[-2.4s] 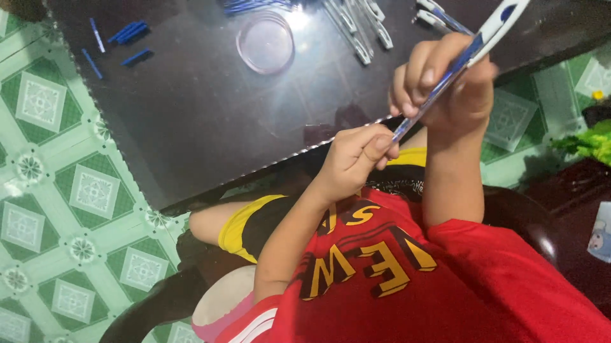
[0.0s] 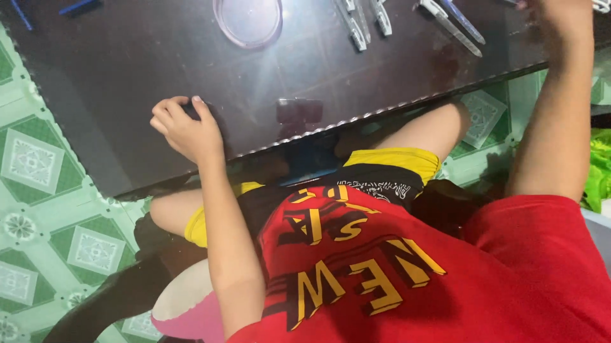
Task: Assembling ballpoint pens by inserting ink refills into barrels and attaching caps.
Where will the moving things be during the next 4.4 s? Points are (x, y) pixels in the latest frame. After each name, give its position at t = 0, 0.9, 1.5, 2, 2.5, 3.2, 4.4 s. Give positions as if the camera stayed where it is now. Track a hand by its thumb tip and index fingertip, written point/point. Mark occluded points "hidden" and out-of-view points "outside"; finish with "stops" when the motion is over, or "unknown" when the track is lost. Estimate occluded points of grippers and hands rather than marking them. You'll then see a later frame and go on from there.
clear pen with white cap: hidden hidden hidden hidden hidden (295, 143) (163, 202)
short blue pen tube: (76, 6) (76, 6) (76, 6) (76, 6) (76, 6) (76, 6) (112, 167)
left hand: (193, 99)/(186, 105) (193, 100)/(186, 105) (189, 100)/(184, 104) (189, 101)/(182, 106) (186, 103)/(180, 106) (303, 140)/(297, 121) (151, 197)/(157, 167)

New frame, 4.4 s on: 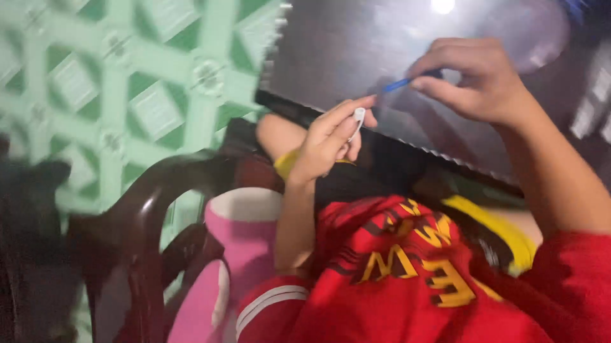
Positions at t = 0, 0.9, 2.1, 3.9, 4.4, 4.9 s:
clear pen with white cap: (353, 130) (510, 209) (506, 175) hidden hidden hidden
short blue pen tube: (403, 83) (610, 202) hidden hidden hidden hidden
left hand: (353, 119)/(372, 100) (541, 196)/(564, 192) (536, 149)/(523, 143) (415, 44)/(404, 42) (418, 42)/(405, 41) (422, 45)/(412, 41)
right hand: (410, 80)/(411, 78) (610, 181)/(605, 190) (579, 167)/(568, 101) unknown

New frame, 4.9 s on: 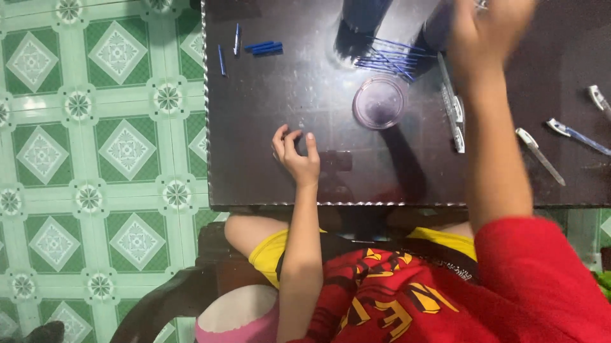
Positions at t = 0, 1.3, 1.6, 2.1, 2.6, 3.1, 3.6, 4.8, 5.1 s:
clear pen barrel with white cap: (453, 118) (465, 150) (454, 175) (474, 201) (458, 198) (452, 199) (451, 198) (420, 184) (418, 186)
left hand: (308, 136)/(303, 134) (340, 142)/(330, 128) (431, 180)/(434, 166) (380, 122)/(375, 113) (370, 127)/(372, 124) (373, 135)/(370, 121) (374, 133)/(379, 128) (412, 164)/(418, 154) (417, 163)/(422, 158)

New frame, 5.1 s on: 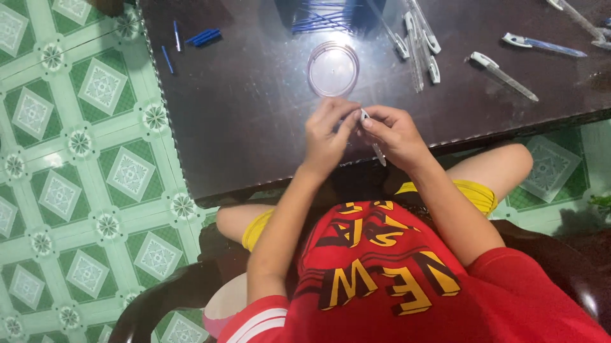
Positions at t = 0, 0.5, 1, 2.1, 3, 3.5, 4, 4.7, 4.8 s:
clear pen barrel with white cap: (373, 137) (334, 146) (388, 148) (333, 158) (368, 157) (363, 170) (370, 135) (415, 138) (423, 141)
short blue pen tube: (167, 60) (167, 60) (175, 59) (288, 132) (314, 174) (310, 186) (302, 147) (275, 15) (271, 6)
left hand: (359, 112)/(362, 106) (299, 122)/(297, 119) (184, 69)/(175, 69) (291, 140)/(301, 127) (294, 174)/(315, 171) (300, 175)/(312, 165) (286, 139)/(299, 139) (265, 37)/(272, 29) (272, 30)/(282, 19)
right hand: (363, 119)/(355, 114) (326, 137)/(320, 129) (381, 135)/(377, 127) (317, 152)/(310, 149) (350, 158)/(337, 150) (356, 180)/(329, 170) (373, 139)/(349, 137) (411, 139)/(400, 127) (415, 139)/(408, 129)

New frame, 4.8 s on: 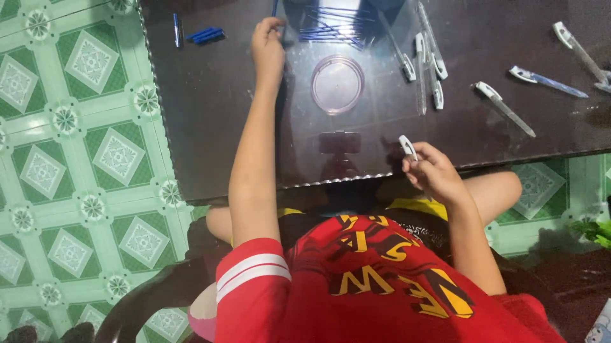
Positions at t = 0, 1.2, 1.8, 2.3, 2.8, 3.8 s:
clear pen barrel with white cap: (418, 168) (389, 142) (377, 169) (373, 178) (375, 188) (383, 233)
short blue pen tube: (274, 10) (285, 35) (333, 120) (332, 140) (315, 165) (282, 209)
thin blue ink refill: hidden hidden (326, 104) (338, 120) (339, 139) (339, 204)
left hand: (273, 35)/(285, 25) (316, 50)/(314, 50) (345, 134)/(348, 133) (358, 159)/(358, 158) (346, 182)/(353, 170) (269, 233)/(262, 175)
right hand: (411, 165)/(405, 154) (385, 135)/(378, 118) (375, 161)/(363, 140) (373, 176)/(363, 153) (374, 184)/(364, 164) (380, 232)/(367, 223)

